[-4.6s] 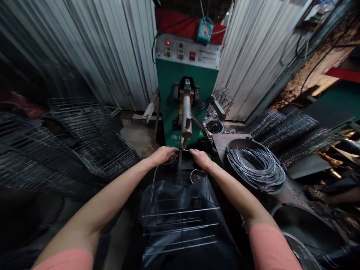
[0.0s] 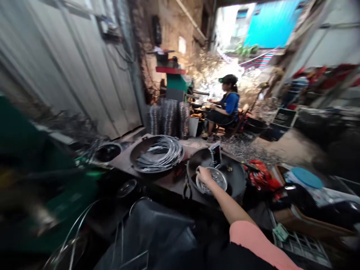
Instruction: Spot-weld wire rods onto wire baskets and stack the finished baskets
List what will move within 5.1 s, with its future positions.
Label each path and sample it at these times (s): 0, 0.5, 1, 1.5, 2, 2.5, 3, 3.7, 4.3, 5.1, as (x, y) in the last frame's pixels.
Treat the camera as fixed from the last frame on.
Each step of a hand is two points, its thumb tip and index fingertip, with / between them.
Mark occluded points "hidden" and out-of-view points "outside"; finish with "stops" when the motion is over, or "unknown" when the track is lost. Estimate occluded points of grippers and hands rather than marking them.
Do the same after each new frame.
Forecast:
short metal wire piece: hidden hidden hidden (74, 232) (81, 225) (75, 231) (71, 235) (59, 224) (46, 223) hidden

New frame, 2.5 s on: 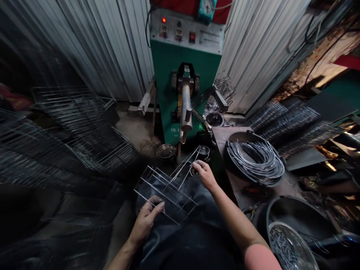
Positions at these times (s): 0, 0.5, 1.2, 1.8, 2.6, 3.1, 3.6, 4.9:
wire basket with arched handle: (168, 192) (167, 192) (169, 178) (167, 168) (166, 168) (165, 167) (169, 171) (174, 207)
short metal wire piece: (193, 164) (192, 165) (192, 152) (187, 145) hidden hidden hidden hidden
left hand: (162, 202)/(163, 206) (161, 203)/(160, 205) (165, 184)/(163, 187) (164, 172)/(162, 176) (165, 171)/(162, 174) (165, 169)/(162, 172) (164, 173)/(162, 176) (168, 228)/(165, 230)
right hand: (193, 162)/(193, 170) (192, 163)/(191, 170) (192, 151)/(192, 157) (187, 144)/(188, 149) (189, 167)/(185, 170) (186, 170)/(183, 177) (189, 184)/(184, 188) (248, 190)/(245, 187)

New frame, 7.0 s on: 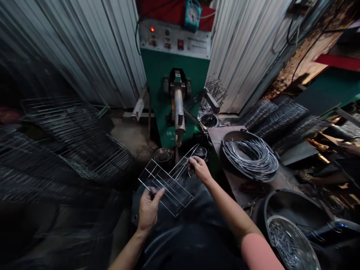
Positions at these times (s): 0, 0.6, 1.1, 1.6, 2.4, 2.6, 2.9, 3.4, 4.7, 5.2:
wire basket with arched handle: (168, 184) (168, 181) (168, 185) (166, 195) (167, 198) (168, 196) (167, 193) (167, 177) (164, 175) (164, 173)
short metal wire piece: (188, 158) (186, 154) (186, 158) (181, 167) (186, 169) (184, 169) (182, 165) (181, 150) hidden hidden
left hand: (162, 188)/(155, 193) (163, 183)/(156, 188) (162, 186)/(156, 191) (163, 181)/(162, 175) (179, 172)/(180, 168) (179, 172)/(181, 169) (177, 168)/(177, 168) (177, 152)/(176, 153) (150, 162)/(143, 158) (167, 185)/(153, 174)
right hand: (189, 158)/(189, 163) (186, 153)/(187, 159) (186, 157)/(188, 164) (181, 166)/(184, 174) (188, 167)/(186, 174) (185, 168)/(187, 175) (185, 164)/(186, 171) (184, 150)/(185, 155) (188, 144)/(187, 149) (185, 145)/(183, 145)

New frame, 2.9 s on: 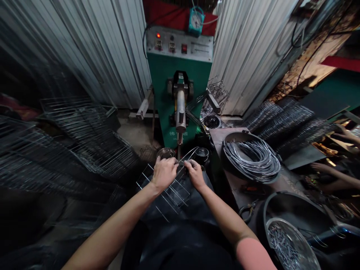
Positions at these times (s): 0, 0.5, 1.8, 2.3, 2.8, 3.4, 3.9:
wire basket with arched handle: (166, 187) (168, 174) (165, 171) (165, 169) (165, 169) (159, 163) (159, 165)
short metal wire piece: (182, 162) (182, 148) hidden hidden hidden hidden hidden
left hand: (177, 164)/(177, 165) (177, 150)/(177, 151) (152, 158)/(145, 154) (167, 180)/(155, 170) (166, 179)/(156, 172) (161, 177)/(150, 169) (159, 173)/(149, 165)
right hand: (185, 161)/(186, 168) (184, 148)/(185, 154) (189, 143)/(188, 148) (186, 144)/(184, 144) (186, 144)/(184, 144) (185, 142)/(183, 142) (185, 141)/(182, 142)

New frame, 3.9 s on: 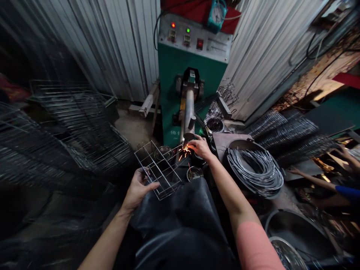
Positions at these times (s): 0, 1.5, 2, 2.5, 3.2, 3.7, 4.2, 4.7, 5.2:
rectangular wire basket: hidden hidden hidden hidden (103, 162) (107, 157) (82, 153) (164, 189) (182, 174)

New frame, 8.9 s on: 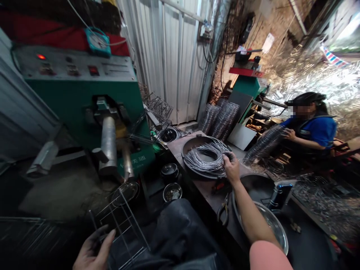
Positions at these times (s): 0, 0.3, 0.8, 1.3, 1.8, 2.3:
rectangular wire basket: (121, 229) (116, 235) (97, 214) (110, 206) (109, 204) (112, 202)
U-shaped wire rod: (217, 155) (198, 160) (158, 178) (149, 173) (155, 180) (150, 177)
left hand: (115, 230)/(109, 229) (109, 237)/(106, 229) (90, 215)/(89, 207) (101, 201)/(101, 196) (101, 201)/(100, 197) (104, 196)/(104, 193)
right hand: (224, 154)/(222, 153) (194, 161)/(190, 156) (164, 172)/(161, 172) (152, 169)/(153, 170) (155, 172)/(156, 173) (148, 171)/(148, 173)

